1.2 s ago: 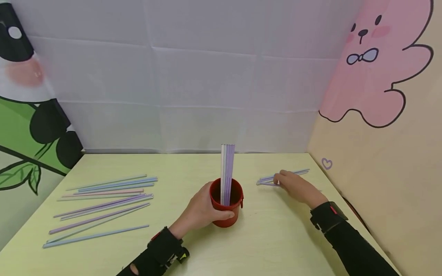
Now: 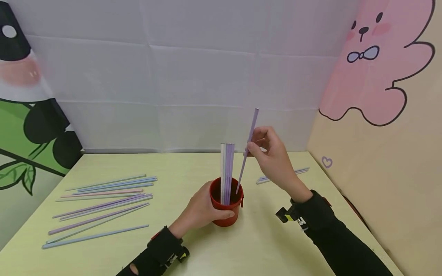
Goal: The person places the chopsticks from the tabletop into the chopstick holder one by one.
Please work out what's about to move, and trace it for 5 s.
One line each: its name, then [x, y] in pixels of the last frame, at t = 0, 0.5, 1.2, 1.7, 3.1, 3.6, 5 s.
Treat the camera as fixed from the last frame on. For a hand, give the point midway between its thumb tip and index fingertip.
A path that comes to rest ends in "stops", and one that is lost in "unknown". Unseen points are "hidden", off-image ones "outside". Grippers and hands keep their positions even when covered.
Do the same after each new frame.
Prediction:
purple chopstick: [247, 151] [240, 164] [233, 175] [233, 175] hidden hidden hidden
pale green chopstick: [282, 177] [282, 177] [282, 177] [282, 177] [285, 184] [286, 188] [244, 158]
right hand: [244, 142] [236, 154] [246, 154] [263, 164] [271, 186] [271, 186] [240, 149]

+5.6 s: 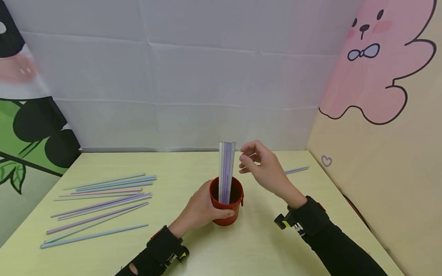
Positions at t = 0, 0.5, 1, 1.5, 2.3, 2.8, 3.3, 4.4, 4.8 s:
purple chopstick: [285, 172] [285, 172] [285, 172] [285, 172] [289, 181] [294, 190] [282, 168] [259, 160] [252, 169]
left hand: [223, 195] [223, 195] [223, 195] [230, 202] stops
right hand: [236, 155] [255, 148] [264, 166] [269, 181] [272, 187] [274, 191] [270, 168] [258, 147] [250, 155]

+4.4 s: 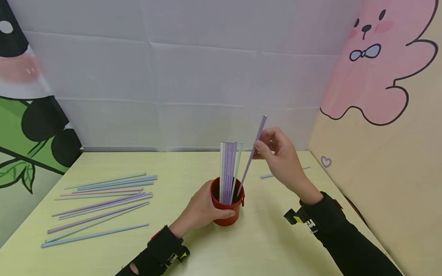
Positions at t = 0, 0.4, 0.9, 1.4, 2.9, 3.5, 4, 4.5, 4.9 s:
purple chopstick: [252, 156] [246, 164] [237, 174] stops
blue chopstick: [285, 172] [285, 172] [285, 172] [285, 172] [287, 175] [289, 184] [277, 167] [264, 155] [257, 144]
right hand: [251, 143] [244, 150] [247, 153] [264, 154] [272, 180] [271, 184] [265, 165] [256, 147] [254, 136]

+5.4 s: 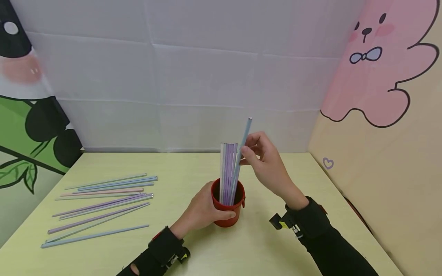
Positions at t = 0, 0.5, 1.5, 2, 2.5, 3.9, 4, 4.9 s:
blue chopstick: [240, 159] [235, 175] hidden hidden hidden hidden hidden hidden
blue chopstick: [95, 235] [95, 235] [95, 235] [95, 235] [96, 237] [164, 226] [179, 224] [226, 212]
left hand: [224, 196] [224, 196] [205, 193] [143, 205] [96, 237] [148, 226] [161, 223] [204, 213]
right hand: [238, 147] [232, 158] [249, 162] [245, 171] [244, 184] [234, 209] [227, 210] [215, 212]

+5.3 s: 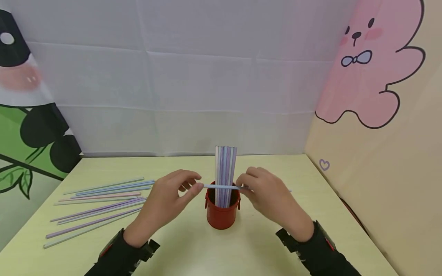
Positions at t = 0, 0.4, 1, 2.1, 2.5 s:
blue chopstick: [245, 189] [245, 158] [237, 157] [231, 177] [231, 177]
left hand: [197, 184] [204, 187] [217, 197] stops
right hand: [233, 190] [240, 163] [229, 156] [232, 162] [233, 162]

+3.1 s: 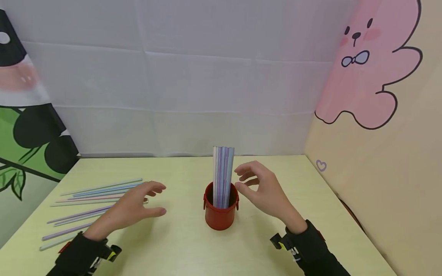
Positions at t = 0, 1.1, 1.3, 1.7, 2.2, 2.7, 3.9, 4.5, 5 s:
pale green chopstick: [93, 228] [92, 230] [94, 235] [103, 236] [143, 237] [191, 231] [222, 215] [232, 166] [231, 157]
left hand: [161, 199] [87, 232] [87, 232] [95, 235] [134, 237] [177, 230] [201, 202] [197, 184] [213, 197]
right hand: [231, 178] [240, 206] [241, 206] [244, 204] [237, 209] [220, 221] [218, 212] [227, 172] [223, 161]

